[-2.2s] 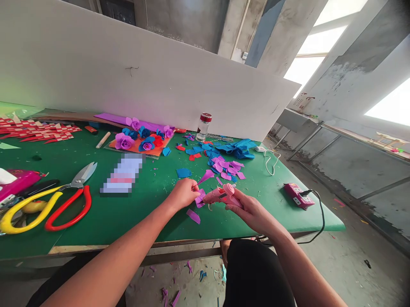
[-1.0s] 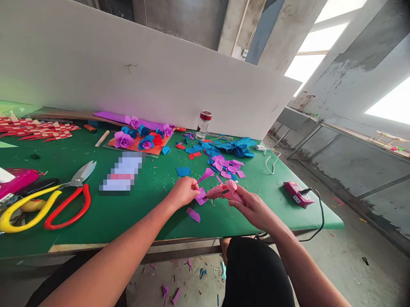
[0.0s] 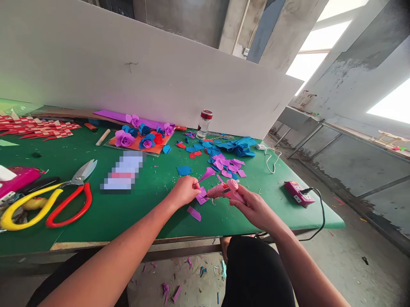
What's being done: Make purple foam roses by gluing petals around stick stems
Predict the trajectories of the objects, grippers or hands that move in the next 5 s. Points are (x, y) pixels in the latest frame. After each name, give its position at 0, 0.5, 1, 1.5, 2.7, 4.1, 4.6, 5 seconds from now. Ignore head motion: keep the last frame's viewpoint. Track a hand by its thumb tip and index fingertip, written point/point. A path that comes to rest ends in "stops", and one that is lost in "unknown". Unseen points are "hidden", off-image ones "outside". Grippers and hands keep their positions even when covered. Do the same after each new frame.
pink hot glue gun: (227, 190) (238, 187) (248, 185) stops
purple foam rose on stick stem: (208, 173) (198, 167) (193, 161) (188, 159) (193, 147) (204, 163) (206, 167) (206, 166)
purple foam petal: (202, 196) (202, 192) (201, 190) (192, 184) (212, 167) stops
left hand: (198, 192)/(198, 195) (204, 188)/(198, 187) (201, 185)/(194, 185) (193, 177)/(191, 179) (195, 168)/(189, 167) (207, 182)/(201, 182) stops
right hand: (232, 199)/(226, 188) (248, 193)/(241, 192) (252, 190)/(254, 198) (199, 178)/(197, 180) (220, 167)/(214, 169) (218, 168)/(213, 172) (217, 169)/(211, 173) (216, 170)/(212, 175)

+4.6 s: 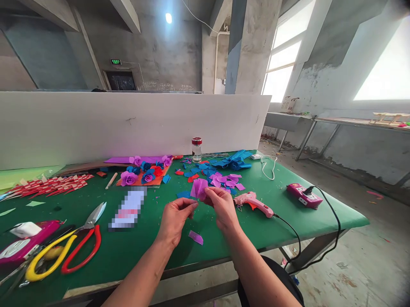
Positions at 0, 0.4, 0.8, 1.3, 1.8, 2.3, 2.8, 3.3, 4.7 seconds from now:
purple foam rose on stick stem: (197, 188) (197, 188) (198, 188) (198, 188) (198, 189) (198, 188) (198, 186) (180, 208) (192, 189)
purple foam petal: (201, 188) (200, 188) (200, 188) (200, 188) (200, 189) (199, 188) (199, 186) (181, 208) (193, 189)
left hand: (200, 203)/(198, 205) (200, 203)/(197, 205) (201, 204)/(199, 205) (202, 204)/(198, 206) (201, 205)/(198, 206) (201, 204)/(198, 206) (196, 204)/(195, 198) (174, 197)/(180, 196) (192, 199)/(193, 198)
right hand: (205, 189)/(202, 193) (205, 189)/(203, 195) (205, 189)/(204, 194) (206, 189)/(204, 195) (204, 189)/(203, 198) (202, 197)/(202, 196) (197, 196)/(200, 186) (184, 219)/(186, 206) (195, 200)/(198, 200)

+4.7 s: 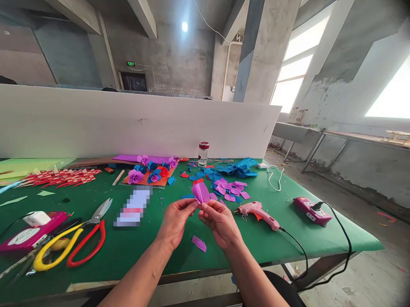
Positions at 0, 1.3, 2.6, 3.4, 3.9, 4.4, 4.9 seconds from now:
purple foam rose on stick stem: (201, 193) (197, 193) (195, 196) (194, 196) (199, 195) (195, 197) (194, 207)
left hand: (201, 203)/(200, 202) (201, 203)/(198, 203) (200, 205)/(196, 207) (199, 205)/(196, 207) (201, 205)/(202, 204) (200, 205)/(199, 207) (180, 192)/(181, 197)
right hand: (204, 204)/(205, 205) (201, 204)/(200, 205) (201, 206)/(200, 207) (198, 207)/(198, 207) (203, 206)/(203, 207) (198, 210)/(200, 210) (203, 216)/(204, 218)

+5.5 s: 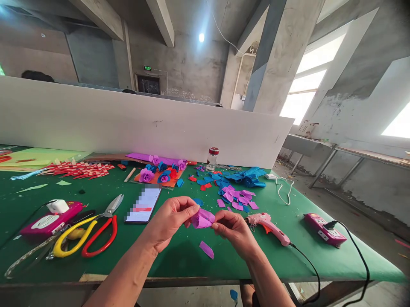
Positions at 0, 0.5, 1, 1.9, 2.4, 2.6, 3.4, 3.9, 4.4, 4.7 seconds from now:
purple foam rose on stick stem: (203, 218) (211, 210) (213, 206) (209, 210) (208, 198) (208, 199) (210, 199) (208, 200) (203, 197) (205, 196)
left hand: (201, 206)/(199, 217) (205, 205)/(204, 215) (203, 202)/(201, 216) (193, 193)/(198, 205) (214, 208)/(213, 206) (214, 208)/(210, 207) (215, 210)/(213, 206) (215, 209)/(211, 208) (211, 206)/(206, 203) (212, 206)/(206, 203)
right hand: (213, 226)/(213, 226) (218, 219)/(218, 219) (220, 216)/(220, 216) (218, 219)/(217, 219) (214, 209)/(213, 210) (214, 208)/(214, 211) (217, 206)/(214, 200) (215, 208)/(217, 201) (222, 210)/(221, 200) (282, 203)/(277, 201)

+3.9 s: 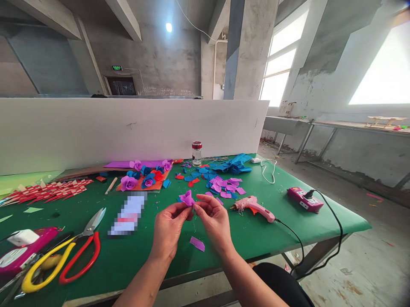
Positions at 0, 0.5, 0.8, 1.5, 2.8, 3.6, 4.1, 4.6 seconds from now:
pink hot glue gun: (252, 204) (252, 204) (252, 204) (253, 202) (221, 196) (222, 194) (227, 192) (230, 196)
right hand: (195, 205)/(197, 198) (201, 206)/(200, 196) (262, 186)/(258, 185) (263, 206)/(263, 209) (225, 208)/(219, 197) (226, 206)/(222, 193) (228, 202)/(226, 204) (231, 208)/(232, 206)

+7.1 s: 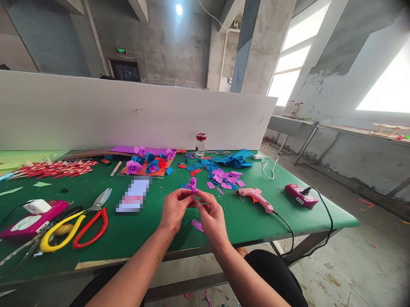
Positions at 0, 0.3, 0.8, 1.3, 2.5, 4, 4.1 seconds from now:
purple foam rose on stick stem: (193, 185) (193, 185) (184, 178) (193, 185) (189, 220) (189, 237) (189, 237)
left hand: (201, 194)/(196, 194) (200, 194)/(194, 194) (191, 191)/(189, 189) (201, 198)/(198, 196) (187, 205)/(189, 202) (193, 231)/(193, 234) (193, 231)/(193, 234)
right hand: (198, 203)/(194, 191) (197, 206)/(193, 190) (216, 188)/(215, 191) (198, 197)/(196, 193) (200, 218)/(193, 219) (203, 227)/(193, 232) (203, 227)/(194, 232)

